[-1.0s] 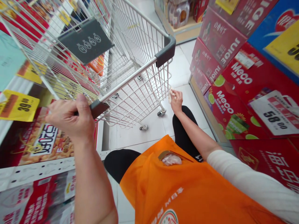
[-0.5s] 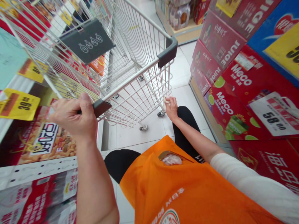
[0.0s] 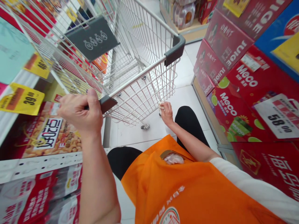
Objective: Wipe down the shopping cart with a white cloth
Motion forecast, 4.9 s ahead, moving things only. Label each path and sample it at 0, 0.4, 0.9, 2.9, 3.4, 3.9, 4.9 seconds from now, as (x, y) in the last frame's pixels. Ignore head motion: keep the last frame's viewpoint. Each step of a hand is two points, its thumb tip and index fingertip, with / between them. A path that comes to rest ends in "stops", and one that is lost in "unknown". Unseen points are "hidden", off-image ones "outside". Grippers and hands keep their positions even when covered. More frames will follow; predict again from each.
metal wire shopping cart: (121, 60) (120, 60) (117, 61) (109, 68) (103, 70) (94, 67) (71, 58)
small white cloth: (162, 108) (160, 108) (159, 108) (143, 124) (136, 128) (131, 120) (108, 102)
left hand: (92, 91)/(93, 112) (91, 91)/(93, 113) (92, 92)/(92, 113) (108, 82)/(112, 102) (109, 84)/(111, 103) (90, 88)/(110, 104) (66, 100)/(103, 111)
right hand: (164, 107)/(161, 106) (161, 109)/(157, 106) (159, 110)/(157, 107) (144, 122)/(142, 122) (135, 122)/(139, 120) (131, 123)/(129, 120) (104, 106)/(102, 101)

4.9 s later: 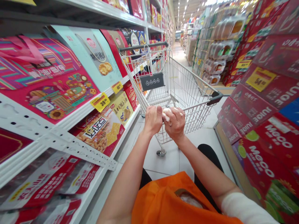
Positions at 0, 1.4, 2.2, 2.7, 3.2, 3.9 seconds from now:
metal wire shopping cart: (169, 92) (175, 94) (176, 94) (168, 95) (165, 96) (164, 99)
small white cloth: (166, 116) (230, 98) (203, 95) (232, 96) hidden hidden
left hand: (161, 108)/(161, 120) (182, 101)/(176, 96) (197, 96)/(189, 100) (187, 94)/(181, 94) (162, 90)/(158, 101) (165, 93)/(163, 103)
right hand: (163, 117)/(163, 114) (236, 89)/(229, 99) (203, 91)/(205, 98) (230, 92)/(232, 101) (196, 87)/(194, 96) (208, 88)/(202, 97)

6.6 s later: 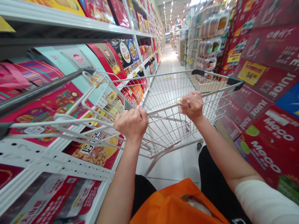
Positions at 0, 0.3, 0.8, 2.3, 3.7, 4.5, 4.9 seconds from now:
metal wire shopping cart: (156, 111) (156, 111) (157, 112) (159, 108) hidden (138, 121) (137, 120)
small white cloth: (181, 102) (182, 98) (190, 103) (159, 108) (123, 115) (118, 133) (129, 136)
left hand: (141, 108)/(140, 118) (147, 106)/(147, 114) (151, 105)/(151, 115) (150, 106)/(150, 116) unknown
right hand: (181, 101)/(179, 104) (186, 95)/(181, 101) (194, 94)/(190, 97) (161, 117)/(155, 109) (128, 119)/(113, 114) (121, 139)/(99, 135) (131, 145)/(115, 140)

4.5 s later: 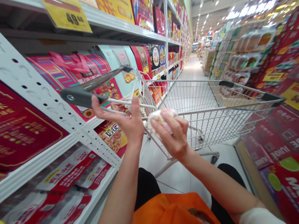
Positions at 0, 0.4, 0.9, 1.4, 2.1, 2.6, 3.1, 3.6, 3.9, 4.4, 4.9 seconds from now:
metal wire shopping cart: (181, 112) (181, 111) (179, 114) (180, 112) (189, 111) (190, 107) (194, 109) (193, 109) (193, 110) (193, 108) (199, 108)
small white cloth: (159, 119) (163, 126) (162, 134) (170, 128) (187, 127) (203, 120) (192, 118) (195, 115) (203, 119) (198, 115) (204, 121)
left hand: (135, 97)/(94, 95) (137, 99)/(93, 95) (138, 100)/(97, 94) (139, 101)/(99, 98) (143, 108)/(103, 99) (201, 125)/(182, 115) (199, 137)/(180, 117) (189, 142)/(175, 117) (185, 140)/(172, 117) (177, 135)/(166, 116) (208, 113)/(197, 110)
right hand: (158, 126)/(148, 116) (161, 134)/(152, 125) (166, 140)/(157, 132) (172, 137)/(165, 129) (191, 132)/(184, 123) (200, 124)/(196, 117) (191, 126)/(186, 118) (194, 125)/(190, 119) (203, 126)/(199, 119) (201, 125)/(194, 119) (208, 126)/(201, 119)

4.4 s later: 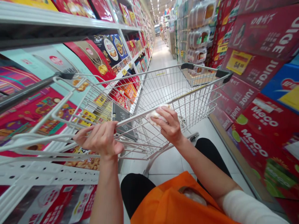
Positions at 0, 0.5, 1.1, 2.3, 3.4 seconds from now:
metal wire shopping cart: (145, 111) (146, 111) (149, 107) (155, 105) (158, 104)
small white cloth: (156, 114) (163, 118) (171, 105) (190, 100) (198, 98)
left hand: (124, 153)/(121, 127) (152, 116)/(150, 111) (156, 118)/(151, 116) (153, 119)/(147, 116) (151, 123)/(144, 118)
right hand: (163, 123)/(152, 121) (168, 121)/(159, 119) (174, 114)/(166, 111) (194, 108)/(186, 103) (200, 102)/(194, 100)

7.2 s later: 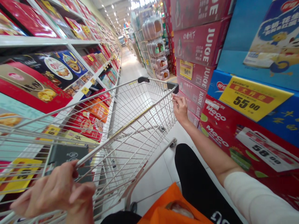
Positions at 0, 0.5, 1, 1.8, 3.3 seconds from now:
metal wire shopping cart: hidden hidden (109, 140) (101, 147) (84, 164)
small white cloth: (174, 98) (170, 101) (171, 103) (165, 110) (132, 142)
right hand: (175, 102)/(171, 99) (172, 104)/(169, 102) (169, 106)/(167, 104) (164, 112)/(161, 110) (135, 143)/(129, 144)

